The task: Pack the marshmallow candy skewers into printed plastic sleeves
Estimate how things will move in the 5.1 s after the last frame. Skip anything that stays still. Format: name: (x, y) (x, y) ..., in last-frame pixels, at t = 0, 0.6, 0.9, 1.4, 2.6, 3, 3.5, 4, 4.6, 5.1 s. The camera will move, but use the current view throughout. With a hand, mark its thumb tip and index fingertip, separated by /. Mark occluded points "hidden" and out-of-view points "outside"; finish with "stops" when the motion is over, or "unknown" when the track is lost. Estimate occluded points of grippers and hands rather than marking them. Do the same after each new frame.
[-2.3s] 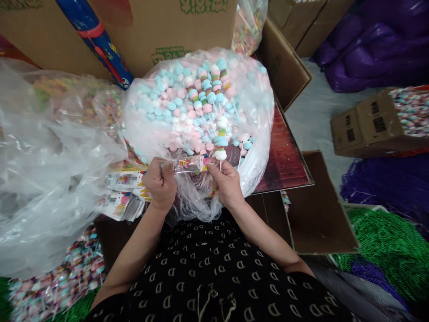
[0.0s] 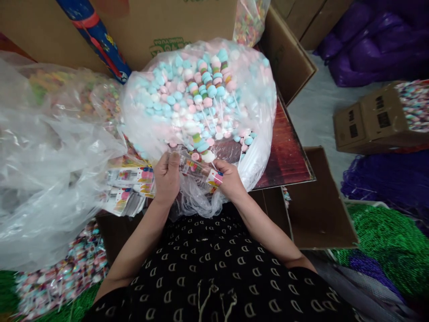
marshmallow candy skewer: (202, 147) (226, 155) (223, 168) (225, 167) (214, 168) (213, 167) (205, 167) (204, 166) (200, 166) (198, 165)
printed plastic sleeve: (196, 169) (182, 153) (185, 153) (193, 158) (191, 160) (191, 159) (183, 155) (181, 152) (181, 148) (177, 149)
left hand: (174, 151)/(171, 168) (152, 131)/(164, 147) (155, 130)/(165, 148) (167, 135)/(170, 155) (169, 140)/(171, 157) (170, 143)/(171, 160) (175, 140)/(180, 134) (182, 143)/(190, 149) (190, 148)/(187, 152) (185, 146)/(182, 148)
right hand: (200, 171)/(203, 170) (235, 176)/(232, 191) (239, 183)/(243, 199) (246, 177)/(243, 177) (238, 179)/(234, 183) (230, 180)/(232, 183) (222, 180)/(225, 183) (224, 181)/(220, 183) (216, 180)/(212, 169) (208, 177)/(199, 159)

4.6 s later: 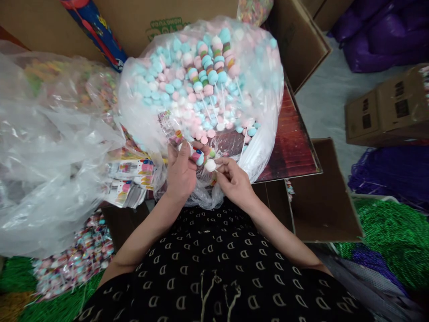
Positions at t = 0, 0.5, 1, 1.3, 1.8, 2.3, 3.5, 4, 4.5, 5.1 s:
marshmallow candy skewer: (200, 158) (197, 157) (200, 156) (200, 155) (197, 155) (197, 151) (197, 157) (198, 155) (200, 152) (189, 149)
printed plastic sleeve: (180, 140) (175, 140) (176, 139) (176, 139) (170, 139) (174, 137) (175, 140) (176, 140) (175, 134) (166, 131)
left hand: (188, 138)/(186, 143) (183, 136)/(181, 139) (183, 140)/(188, 140) (185, 143)/(191, 144) (194, 142)/(199, 146) (201, 150)/(200, 148) (184, 139)/(185, 142) (185, 140)/(188, 145) (189, 140)/(191, 142) (184, 137)/(185, 137)
right hand: (217, 172)/(212, 162) (209, 170)/(199, 150) (199, 161)/(196, 150) (200, 159)/(194, 155) (199, 157)/(194, 155) (198, 158)/(196, 146) (192, 166)/(196, 145) (196, 158)/(194, 150) (200, 157)/(196, 144) (204, 168)/(198, 163)

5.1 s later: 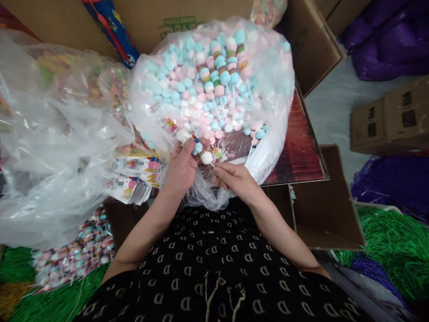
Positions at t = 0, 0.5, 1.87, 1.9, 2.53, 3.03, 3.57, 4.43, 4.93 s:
marshmallow candy skewer: (198, 148) (199, 151) (195, 149) (195, 149) (196, 152) (221, 139) (202, 144) (200, 144) (204, 146)
left hand: (194, 136)/(195, 137) (176, 124)/(181, 130) (169, 123)/(178, 126) (170, 123)/(178, 126) (177, 125)/(186, 131) unknown
right hand: (212, 169)/(205, 163) (214, 170)/(210, 164) (215, 163)/(209, 160) (215, 163)/(208, 161) (211, 163)/(210, 174) (236, 156)/(231, 167) (215, 161)/(210, 170) (214, 155)/(213, 137) (209, 146)/(204, 139)

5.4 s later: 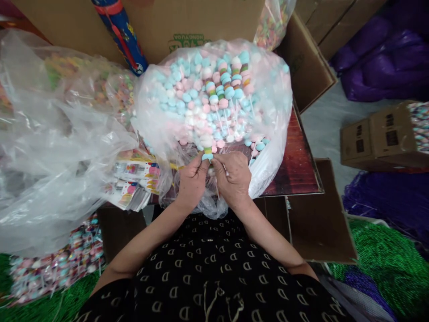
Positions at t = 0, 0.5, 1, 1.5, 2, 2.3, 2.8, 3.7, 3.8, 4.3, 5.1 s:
marshmallow candy skewer: (208, 155) (214, 156) (227, 148) (236, 157) (237, 157) (235, 157) (233, 156) (227, 155) (228, 155) (223, 151) (207, 138)
right hand: (213, 160)/(208, 158) (219, 155)/(215, 152) (227, 149)/(224, 140) (240, 143)/(218, 153) (227, 137)/(228, 164) (234, 153)/(215, 156) (234, 146)/(216, 160) (234, 152)/(211, 151) (226, 156)/(210, 158) (231, 162)/(205, 152) (207, 176)/(203, 177)

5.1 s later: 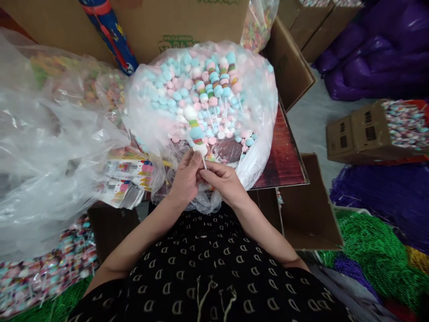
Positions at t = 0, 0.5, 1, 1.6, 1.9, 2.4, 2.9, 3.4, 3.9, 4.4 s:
marshmallow candy skewer: (196, 133) (235, 126) (243, 127) (210, 120) (190, 117) (222, 96) (232, 135) (228, 164) (226, 164) (217, 166)
printed plastic sleeve: hidden (205, 169) (208, 162) (208, 171) (211, 181) (198, 157) (184, 149) (184, 150) (188, 152) (190, 155)
left hand: (201, 149)/(205, 153) (202, 172)/(200, 156) (195, 164)/(198, 160) (204, 170)/(206, 157) (204, 166)/(207, 169) (205, 148)/(197, 150) (169, 135)/(177, 140) (171, 131)/(178, 139) (178, 135)/(183, 146) (184, 139)/(188, 149)
right hand: (198, 169)/(194, 171) (230, 157)/(227, 157) (248, 155)/(241, 151) (223, 146)/(219, 142) (215, 140)/(206, 138) (231, 134)/(221, 126) (240, 163)/(234, 159) (248, 180)/(241, 180) (248, 180)/(241, 174) (239, 181)/(231, 178)

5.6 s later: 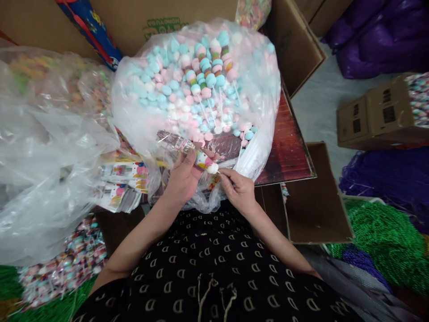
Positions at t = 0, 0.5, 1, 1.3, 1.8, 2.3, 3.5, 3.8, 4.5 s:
marshmallow candy skewer: (201, 160) (188, 147) (188, 148) (187, 148) (188, 153) (184, 152) (178, 135) (174, 139) (204, 158)
printed plastic sleeve: (186, 148) (177, 137) (173, 135) (177, 138) (178, 147) (177, 146) (182, 139) (178, 144) (204, 158)
left hand: (192, 141)/(199, 145) (187, 138)/(194, 139) (183, 138)/(186, 136) (194, 146)/(196, 138) (172, 133)/(180, 136) (180, 141)/(188, 142) (188, 153)/(197, 151) (195, 150)/(196, 142) (208, 179)/(210, 186)
right hand: (221, 177)/(213, 173) (216, 176)/(210, 175) (217, 173)/(210, 173) (216, 172)/(213, 180) (218, 174)/(216, 172) (214, 176)/(207, 176) (209, 168)/(198, 155) (200, 176)/(193, 166) (192, 170)/(193, 152)

